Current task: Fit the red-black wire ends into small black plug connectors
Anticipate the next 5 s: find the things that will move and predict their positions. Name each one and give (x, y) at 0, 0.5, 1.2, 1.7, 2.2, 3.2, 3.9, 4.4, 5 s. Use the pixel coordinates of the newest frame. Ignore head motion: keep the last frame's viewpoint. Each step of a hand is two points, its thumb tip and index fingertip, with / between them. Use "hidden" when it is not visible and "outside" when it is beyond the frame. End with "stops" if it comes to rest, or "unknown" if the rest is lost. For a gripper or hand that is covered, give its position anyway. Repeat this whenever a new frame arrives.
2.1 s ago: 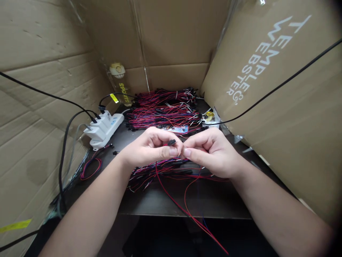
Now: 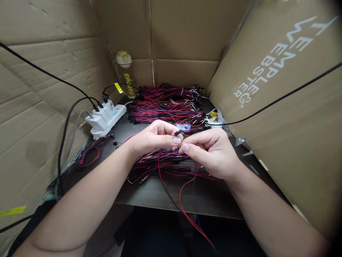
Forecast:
red-black wire harness with black connectors: (167, 191) (163, 195) (174, 191) (174, 186) (175, 186) (179, 186) (164, 183) stops
left hand: (185, 144)/(180, 148) (182, 147)/(175, 150) (183, 139)/(184, 128) (185, 137)/(182, 136) (183, 138)/(180, 139) (187, 138)/(195, 132) (190, 141)/(183, 146) (188, 149)/(180, 148) (188, 144)/(182, 142)
right hand: (181, 147)/(179, 155) (180, 149)/(181, 158) (181, 143)/(186, 156) (184, 141)/(194, 152) (183, 142)/(187, 152) (186, 145)/(186, 154) (186, 143)/(187, 157) (182, 146)/(184, 158) (184, 143)/(196, 160)

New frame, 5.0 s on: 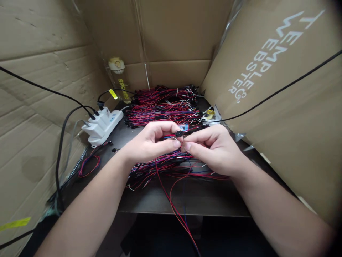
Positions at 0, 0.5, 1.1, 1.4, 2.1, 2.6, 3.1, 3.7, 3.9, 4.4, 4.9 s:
left hand: (186, 147)/(180, 144) (186, 148)/(177, 152) (186, 145)/(183, 147) (183, 144)/(179, 152) (180, 155)/(177, 161) (181, 143)/(175, 153) (183, 139)/(174, 149) (180, 152)/(169, 157) (178, 150)/(167, 155) (186, 154)/(180, 149) (187, 147)/(183, 146)
right hand: (182, 145)/(195, 161) (180, 150)/(192, 160) (184, 144)/(184, 154) (182, 148)/(182, 157) (182, 154)/(180, 162) (183, 147)/(181, 157) (177, 151)/(176, 153) (182, 154)/(188, 164) (182, 152)/(190, 164) (187, 151)/(188, 159) (182, 147)/(196, 161)

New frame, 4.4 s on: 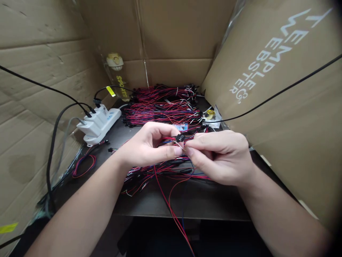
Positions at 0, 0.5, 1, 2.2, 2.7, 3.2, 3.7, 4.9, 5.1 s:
red-black wire harness with black connectors: (163, 193) (165, 189) (171, 195) (167, 189) (166, 189) (166, 188) (169, 187) (159, 188) (159, 188)
left hand: (187, 157)/(179, 152) (188, 149)/(182, 148) (187, 147)/(179, 149) (190, 139)/(182, 146) (186, 135)/(178, 145) (186, 133)/(178, 143) (180, 132)/(175, 141) (181, 128)/(178, 139) (182, 128)/(179, 139)
right hand: (187, 153)/(187, 162) (182, 149)/(196, 164) (182, 148)/(195, 161) (185, 144)/(189, 159) (185, 142)/(184, 155) (185, 142)/(181, 152) (184, 140)/(187, 155) (183, 139)/(172, 144) (184, 141)/(172, 144)

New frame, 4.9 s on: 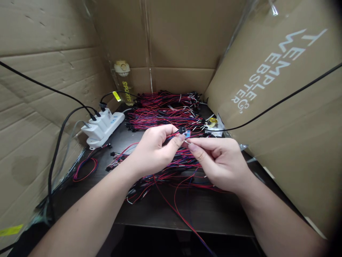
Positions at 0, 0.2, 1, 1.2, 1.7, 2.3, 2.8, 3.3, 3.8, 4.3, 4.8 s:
red-black wire harness with black connectors: (164, 196) (163, 196) (164, 195) (164, 194) (165, 194) (163, 194) (164, 195) (163, 194) (180, 192) (177, 196) (177, 196)
left hand: (186, 136)/(182, 147) (187, 136)/(183, 147) (187, 137)/(180, 146) (186, 138)/(178, 146) (187, 139)/(184, 152) (185, 139)/(182, 150) (183, 141)/(178, 149) (183, 143)/(178, 150) (180, 140)/(171, 146) (176, 143)/(167, 151) (177, 138)/(170, 144)
right hand: (188, 147)/(177, 152) (189, 149)/(177, 152) (191, 146)/(181, 149) (189, 146)/(181, 153) (190, 143)/(182, 153) (188, 144)/(179, 153) (187, 147)/(179, 151) (188, 145)/(189, 149) (186, 141)/(186, 144) (185, 139)/(187, 142) (184, 138)/(187, 142)

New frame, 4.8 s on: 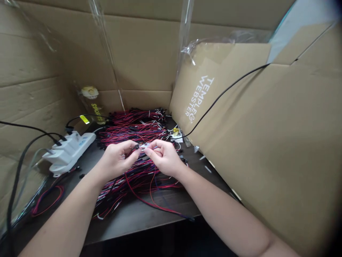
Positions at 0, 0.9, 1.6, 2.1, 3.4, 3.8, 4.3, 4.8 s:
red-black wire harness with black connectors: (141, 198) (145, 201) (145, 197) (142, 191) (137, 189) (142, 185) (139, 165) (149, 199)
left hand: (140, 152)/(136, 157) (143, 152)/(141, 156) (138, 156)/(133, 160) (139, 157)/(137, 161) (134, 155)/(134, 159) (142, 145)/(143, 151) (123, 131)/(123, 133) unknown
right hand: (144, 150)/(148, 153) (147, 153)/(149, 155) (145, 158)/(148, 159) (144, 160)/(146, 162) (149, 161)/(143, 142) (136, 196)/(124, 165) (48, 232)/(84, 200) (123, 150)/(126, 148)

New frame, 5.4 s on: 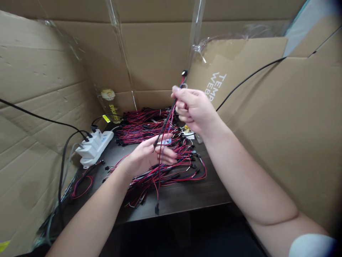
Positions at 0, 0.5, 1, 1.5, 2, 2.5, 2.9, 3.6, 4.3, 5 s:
red-black wire harness with black connectors: (162, 136) (166, 118) (149, 128) hidden hidden hidden hidden hidden hidden hidden
red-black wire harness with black connectors: hidden hidden hidden hidden hidden (161, 153) (161, 155) (165, 143) (163, 141) (149, 122)
left hand: (153, 142)/(170, 136) (140, 136)/(138, 144) (124, 132)/(123, 132) (127, 133)/(130, 130) (153, 155)/(155, 150) (154, 159)/(159, 156) (154, 160)/(158, 158) (152, 155)/(150, 154) (141, 156)/(144, 155) (113, 135)/(112, 132)
right hand: (170, 83)/(174, 99) (191, 98)/(189, 104) (174, 122)/(175, 125) (231, 153)/(223, 168) (247, 189)/(247, 203) (194, 146)/(194, 150) (187, 145)/(187, 145) (205, 115)/(205, 119) (205, 116)/(205, 118) (193, 125)/(193, 128)

